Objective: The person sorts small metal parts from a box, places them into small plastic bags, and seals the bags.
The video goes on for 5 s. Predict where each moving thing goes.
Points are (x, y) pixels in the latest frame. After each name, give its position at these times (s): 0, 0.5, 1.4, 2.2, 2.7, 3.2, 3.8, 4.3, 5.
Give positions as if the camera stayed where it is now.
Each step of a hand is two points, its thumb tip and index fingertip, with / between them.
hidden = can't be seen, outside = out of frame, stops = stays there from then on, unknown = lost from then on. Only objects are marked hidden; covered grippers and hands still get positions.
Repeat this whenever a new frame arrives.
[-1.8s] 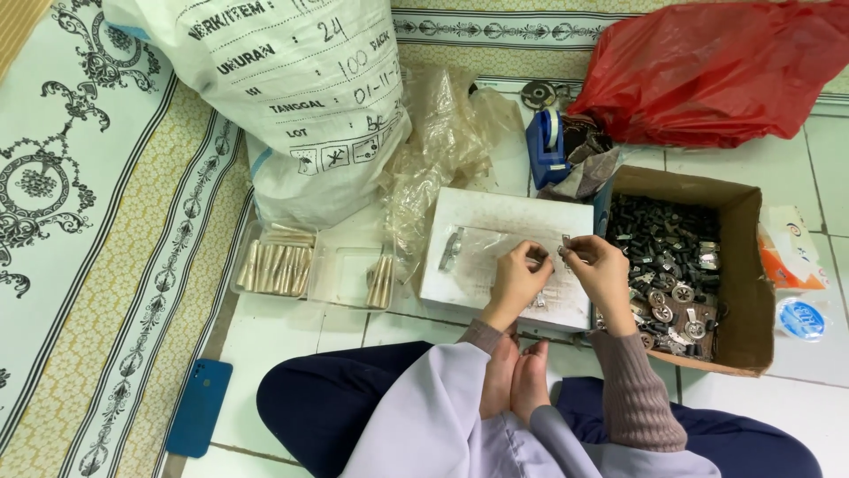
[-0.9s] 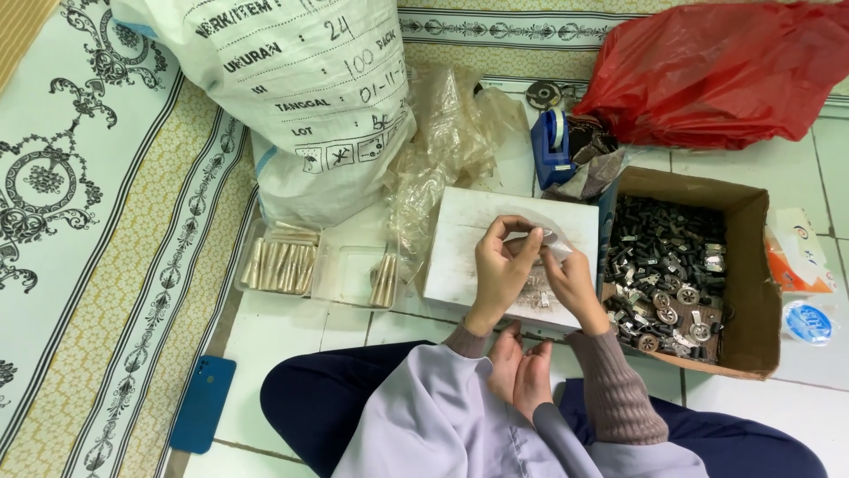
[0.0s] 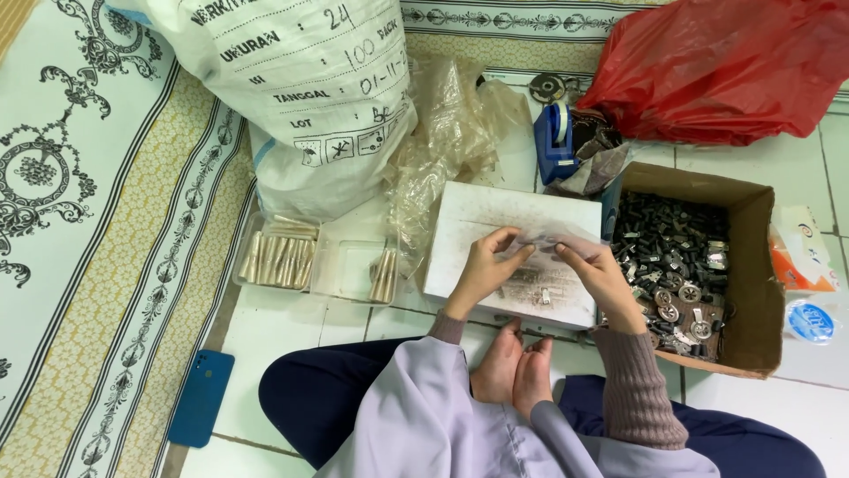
small clear plastic bag with metal parts: (557, 247) (548, 271) (536, 260) (536, 268) stops
left hand: (532, 252)/(526, 238) (510, 247)/(521, 252) (516, 250)/(511, 225) (509, 259)/(508, 254) (518, 276)/(523, 230) (519, 257)/(526, 248) (517, 262)/(527, 244) (512, 256)/(526, 249) (519, 258)/(524, 247)
right hand: (559, 249)/(549, 241) (584, 251)/(582, 253) (565, 260)/(570, 243) (571, 262)/(561, 253) (564, 262)/(565, 247) (566, 256)/(561, 249) (554, 266)/(548, 257) (561, 261)/(552, 253) (556, 262)/(557, 257)

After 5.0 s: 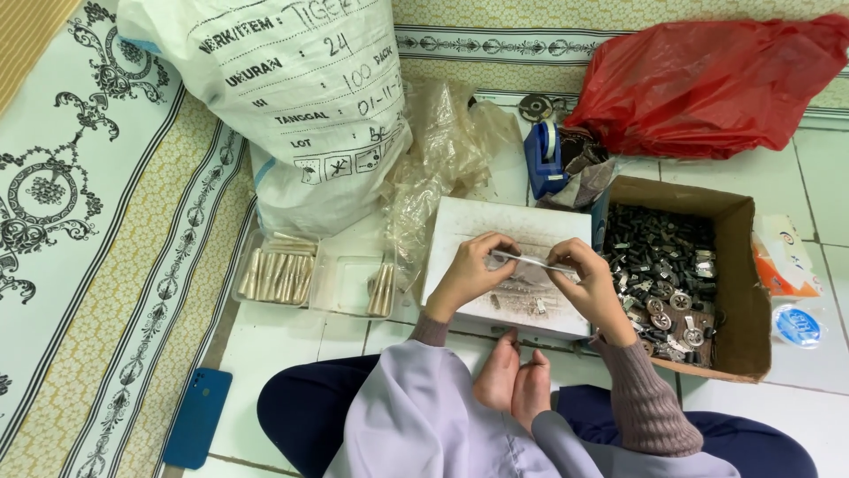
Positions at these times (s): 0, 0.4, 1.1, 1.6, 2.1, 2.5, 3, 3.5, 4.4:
small clear plastic bag with metal parts: (529, 275) (529, 280) (525, 279) (523, 269) (524, 272) (522, 271) (522, 269) (502, 276) (504, 269)
left hand: (513, 263)/(517, 252) (517, 274)/(516, 261) (522, 278)/(530, 269) (519, 260)/(525, 266) (524, 261)/(524, 268) (529, 253)/(518, 269) (519, 252)/(514, 257) (496, 276)/(485, 252) (503, 277)/(493, 253)
right hand: (548, 267)/(549, 262) (554, 272)/(547, 274) (543, 272)/(544, 266) (540, 273)/(531, 251) (546, 258)/(542, 260) (549, 260)/(536, 259) (540, 257)/(539, 247) (517, 270)/(523, 261) (512, 270)/(518, 261)

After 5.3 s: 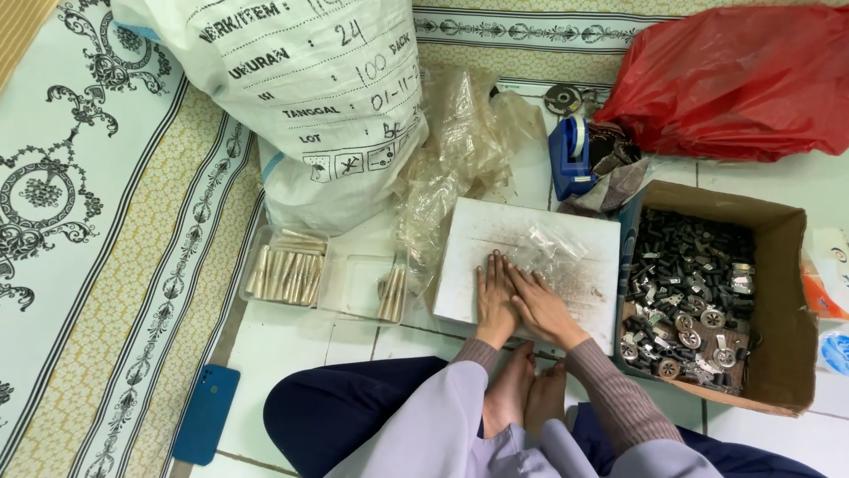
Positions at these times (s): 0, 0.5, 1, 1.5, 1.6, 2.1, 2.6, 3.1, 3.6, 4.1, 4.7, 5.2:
small clear plastic bag with metal parts: (536, 263) (549, 248) (541, 265) (553, 267) (554, 264) (547, 270) (555, 267) (554, 279) (553, 288) (552, 296) (558, 295) (565, 290)
left hand: (520, 288)/(509, 259) (522, 285)/(511, 256) (491, 286)/(480, 260) (507, 291)/(495, 262) (505, 281)/(490, 259) (508, 284)/(500, 259) (524, 290)/(511, 263) (527, 299)/(510, 265) (528, 300)/(507, 269) (553, 276)/(551, 244) (554, 261)/(561, 251) (532, 257)/(544, 269)
right hand: (513, 296)/(508, 265) (560, 246)/(564, 220) (558, 269)/(562, 236) (497, 290)/(493, 262) (512, 279)/(510, 253) (569, 246)/(583, 221) (593, 251)/(614, 233) (613, 272)/(617, 248) (615, 249)/(646, 233) (566, 287)/(560, 276) (597, 280)/(596, 264) (622, 279)/(603, 273)

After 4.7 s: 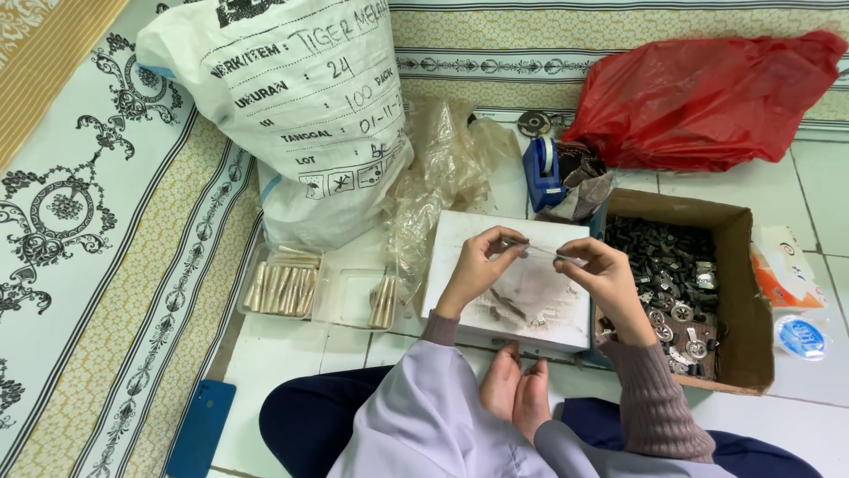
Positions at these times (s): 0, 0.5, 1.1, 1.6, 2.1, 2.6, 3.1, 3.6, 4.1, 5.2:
left hand: (522, 251)/(527, 241) (503, 248)/(513, 257) (512, 257)/(513, 233) (502, 264)/(511, 263) (502, 264)/(511, 247) (508, 275)/(514, 274) (509, 272)/(516, 263) (522, 283)/(521, 277) (518, 278)/(524, 271) (534, 286)/(535, 267)
right hand: (562, 267)/(560, 253) (584, 265)/(566, 260) (570, 267)/(568, 254) (580, 281)/(562, 275) (573, 272)/(566, 246) (570, 275)/(559, 272) (562, 282)/(558, 271) (578, 286)/(563, 277) (569, 277)/(562, 273) (566, 283)/(562, 280)

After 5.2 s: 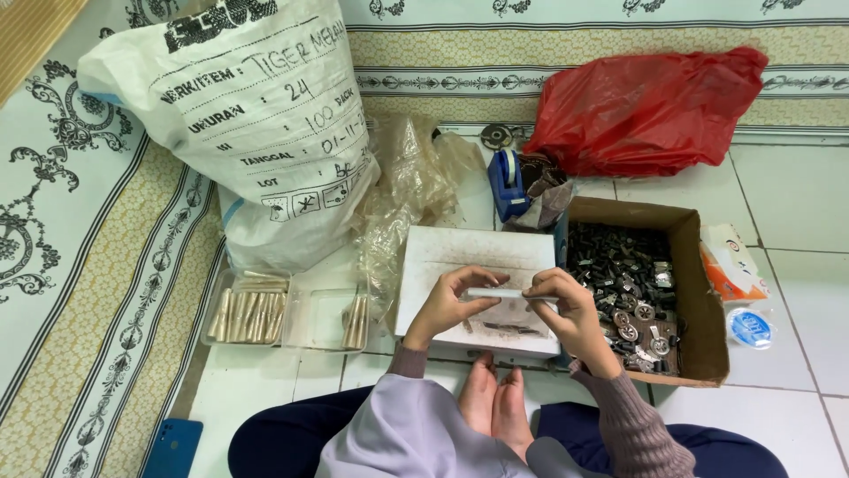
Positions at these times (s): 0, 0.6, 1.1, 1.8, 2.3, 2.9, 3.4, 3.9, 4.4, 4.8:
small clear plastic bag with metal parts: (505, 308) (498, 296) (513, 291) (518, 291) (510, 297) (518, 298) (515, 291) (504, 293) (520, 295) (506, 301)
left hand: (500, 303)/(500, 285) (500, 288)/(501, 283) (516, 292)/(521, 285) (528, 300)/(526, 268) (518, 297)/(521, 267) (510, 287)/(510, 283) (509, 283)/(509, 275) (504, 286)/(512, 280) (520, 287)/(517, 292) (502, 294)/(503, 296)
right hand: (531, 298)/(527, 296) (531, 299)/(514, 283) (548, 278)/(542, 282) (542, 285)/(542, 278) (540, 298)/(530, 279) (539, 297)/(534, 281) (541, 286)/(534, 275) (548, 283)/(526, 276) (539, 286)/(537, 275) (540, 292)/(527, 290)

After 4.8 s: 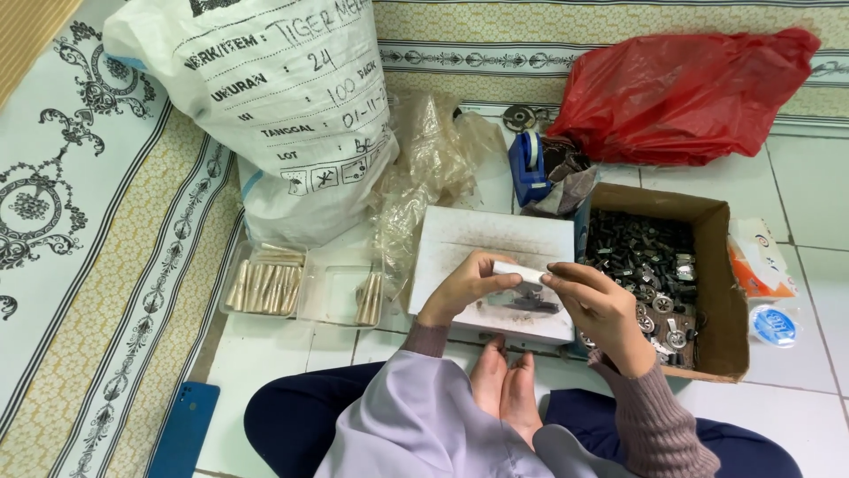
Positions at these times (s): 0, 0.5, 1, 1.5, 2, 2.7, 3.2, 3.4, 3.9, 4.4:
small clear plastic bag with metal parts: (525, 288) (532, 285) (516, 269) (486, 259) (477, 254) (478, 254) (482, 254) (481, 254) (485, 256) (494, 264)
left hand: (521, 281)/(523, 283) (520, 267)/(522, 273) (511, 259)/(507, 261) (478, 249)/(472, 255) (476, 247)/(472, 249) (473, 247)/(469, 248) (476, 247)/(471, 248) (476, 247)/(472, 248) (477, 249)/(473, 251) (490, 248)/(485, 263)
right hand: (561, 280)/(548, 278) (548, 281)/(547, 273) (535, 269)/(531, 269) (503, 245)/(507, 237) (540, 175)/(550, 177) (546, 191)/(557, 196) (549, 199)/(551, 206) (553, 200)/(551, 206) (550, 240)/(553, 237) (516, 273)/(516, 264)

